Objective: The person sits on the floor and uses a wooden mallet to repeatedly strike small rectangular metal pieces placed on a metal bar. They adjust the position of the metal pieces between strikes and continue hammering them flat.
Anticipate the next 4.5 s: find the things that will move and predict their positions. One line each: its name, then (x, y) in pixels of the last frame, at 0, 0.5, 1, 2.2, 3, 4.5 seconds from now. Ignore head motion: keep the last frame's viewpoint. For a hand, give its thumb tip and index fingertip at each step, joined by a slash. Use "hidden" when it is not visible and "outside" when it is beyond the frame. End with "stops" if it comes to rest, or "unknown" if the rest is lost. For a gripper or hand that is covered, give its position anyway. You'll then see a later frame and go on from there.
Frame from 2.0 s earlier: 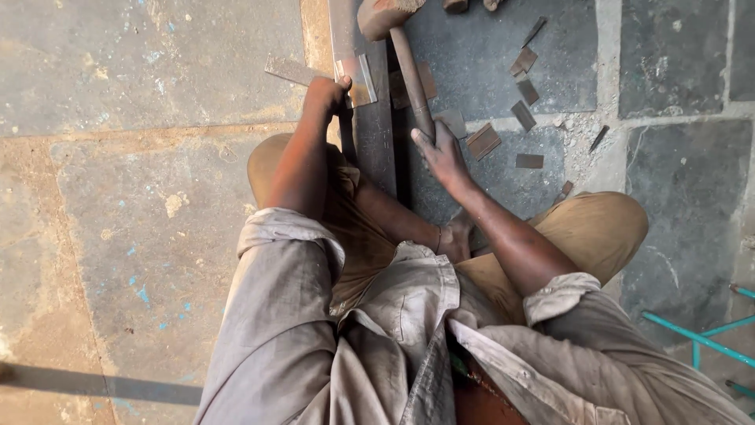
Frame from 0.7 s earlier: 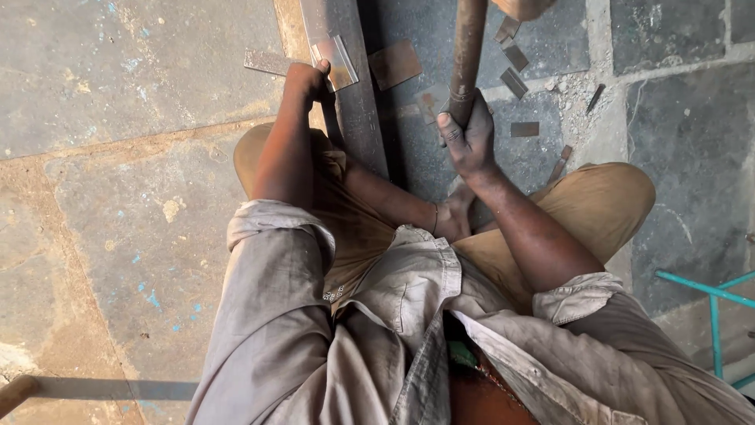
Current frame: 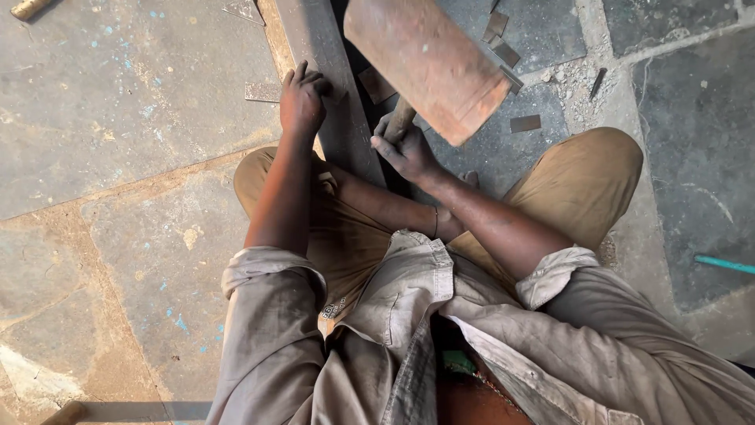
wooden mallet: (422, 77) (473, 120) (532, 90) (638, 70) (450, 129) (594, 79)
small folded metal piece: (332, 86) (336, 89) (353, 88) (352, 88) hidden (336, 106)
left hand: (327, 87)/(329, 84) (320, 53)/(284, 43) (337, 48)/(306, 26) (340, 46)/(308, 25) (363, 71)/(337, 50) (333, 98)/(321, 114)
right hand: (370, 145)/(377, 142) (435, 132)/(441, 133) (435, 133)/(444, 143) (564, 69)/(554, 82) (444, 205)/(444, 212) (492, 149)/(496, 152)

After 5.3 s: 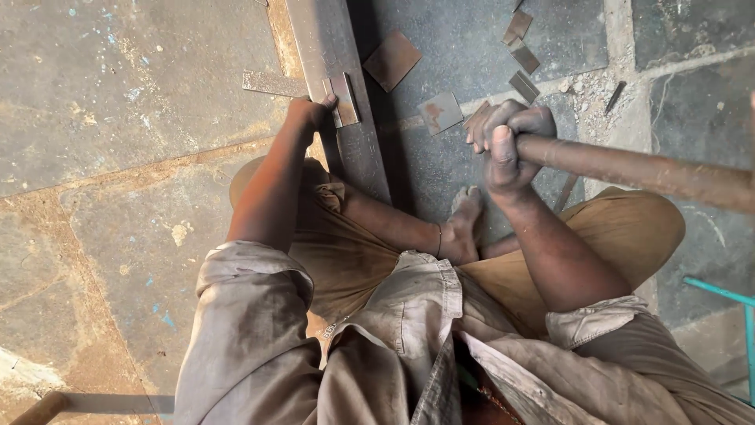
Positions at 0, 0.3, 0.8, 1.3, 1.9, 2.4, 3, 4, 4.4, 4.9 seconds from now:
wooden mallet: (684, 179) (390, 54) (367, 68) (353, 69) (368, 44) (362, 67) (460, 4) (387, 55) (700, 223) (471, 67)
small folded metal piece: (341, 100) (341, 95) (340, 93) (337, 95) (334, 89) (337, 90) (342, 88) (344, 83) (346, 86) (314, 75)
left hand: (338, 94)/(328, 107) (340, 86)/(328, 94) (336, 84)/(330, 94) (333, 81)/(327, 91) (333, 82)/(324, 89) (333, 82)/(322, 91) (337, 80)/(328, 87) (335, 79)/(328, 97) (336, 81)/(329, 96) (303, 70)/(301, 81)
right hand: (484, 141)/(492, 141) (410, 161)/(418, 158) (409, 143)/(427, 137) (400, 147)/(417, 143) (413, 157)/(427, 153) (410, 169)/(424, 164) (458, 118)/(459, 117) (410, 159)/(419, 152) (465, 175)/(480, 156) (466, 198)/(469, 194)

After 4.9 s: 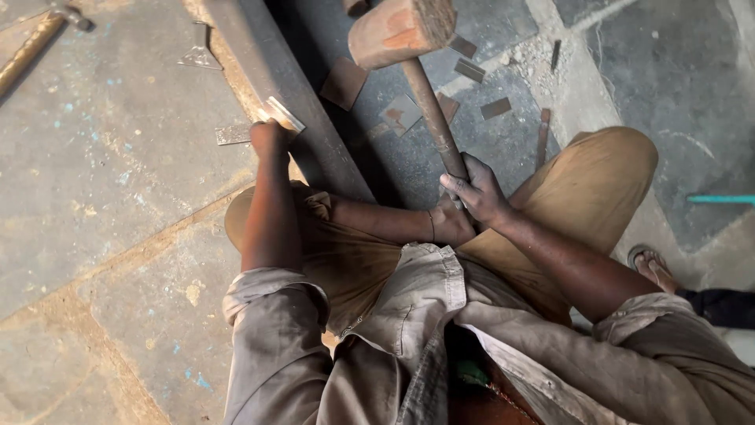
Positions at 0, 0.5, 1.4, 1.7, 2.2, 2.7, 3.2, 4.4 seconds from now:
wooden mallet: (409, 59) (421, 177) (418, 192) (424, 189) (427, 190) (425, 192) (423, 181) (397, 99)
small folded metal piece: (281, 117) (349, 78) (429, 51) stops
large rusty metal plate: (343, 83) (343, 83) (343, 83) (343, 83) (343, 83) (347, 73) (334, 51) (315, 104)
left hand: (268, 113)/(269, 123) (364, 87)/(355, 75) (448, 255)/(458, 254) (460, 245)/(463, 243) (390, 118)/(358, 93) (354, 90)/(343, 85) (303, 51)/(306, 53) (297, 88)/(284, 70)
right hand: (443, 176)/(446, 172) (445, 229)/(444, 235) (434, 233)/(443, 232) (439, 228)/(442, 224) (442, 238)/(443, 227) (448, 246)/(449, 235) (442, 215)/(439, 204) (391, 135)/(401, 130)

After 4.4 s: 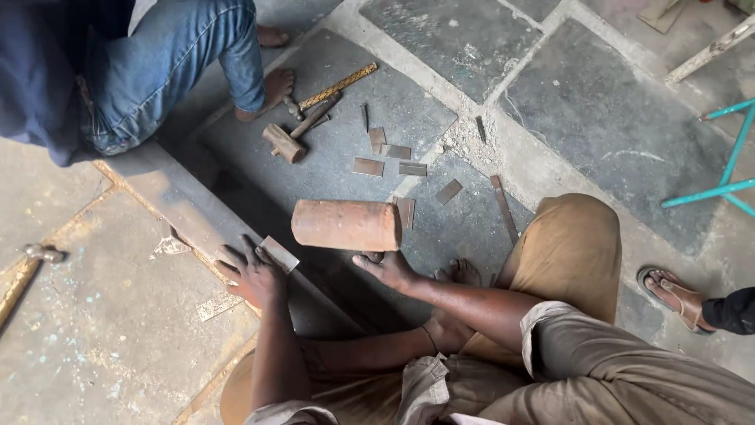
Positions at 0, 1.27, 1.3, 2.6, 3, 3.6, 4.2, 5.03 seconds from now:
wooden mallet: (349, 228) (323, 190) (332, 174) (341, 194) (459, 149) (439, 149) (378, 197) (385, 272)
large rusty metal plate: (278, 255) (277, 257) (277, 257) (273, 258) (275, 257) (275, 257) (273, 257) (303, 262)
left hand: (258, 247)/(243, 234) (262, 251)/(245, 233) (262, 249)/(245, 233) (257, 268)/(238, 235) (257, 269)/(239, 233) (257, 270)/(238, 234) (255, 265)/(233, 235) (302, 247)/(280, 237)
right hand: (355, 261)/(362, 253) (364, 258)/(370, 253) (369, 250)/(375, 244) (375, 260)/(379, 255) (390, 183)/(392, 193) (393, 213)/(400, 217) (391, 277)/(395, 277) (395, 312)/(399, 321)

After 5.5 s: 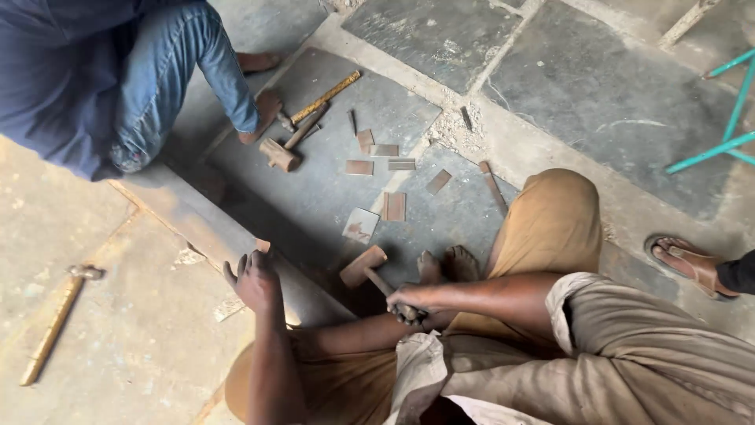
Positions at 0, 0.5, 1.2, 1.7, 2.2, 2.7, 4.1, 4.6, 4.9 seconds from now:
wooden mallet: (368, 272) (358, 253) (380, 159) (387, 134) (322, 157) (257, 203) (335, 180) (263, 231) (380, 143)
large rusty metal plate: (261, 248) (262, 261) (263, 269) (261, 268) (261, 270) (256, 270) (247, 275) stops
left hand: (261, 259)/(262, 258) (248, 260)/(217, 282) (256, 268)/(252, 274) (253, 267)/(250, 272) (252, 265)/(249, 280) (248, 263)/(242, 278) (243, 263)/(244, 271) (239, 266)/(233, 285) (243, 265)/(236, 286)
right hand: (382, 320)/(386, 329) (401, 303)/(404, 308) (345, 253)/(356, 252) (333, 233)/(336, 226) (317, 216)/(323, 218) (327, 268)/(335, 268) (337, 255)/(345, 260) (329, 287)/(340, 287) (330, 198)/(322, 179)

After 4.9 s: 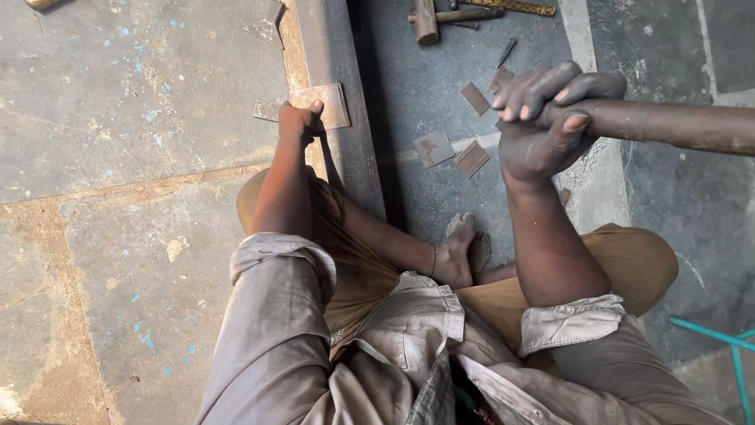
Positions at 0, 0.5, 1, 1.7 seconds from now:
wooden mallet: (684, 126) (461, 45) (386, 70) (517, 30)
right hand: (564, 127)/(555, 100) (435, 133)/(432, 134) (398, 177)/(403, 181) (466, 135)/(458, 135)

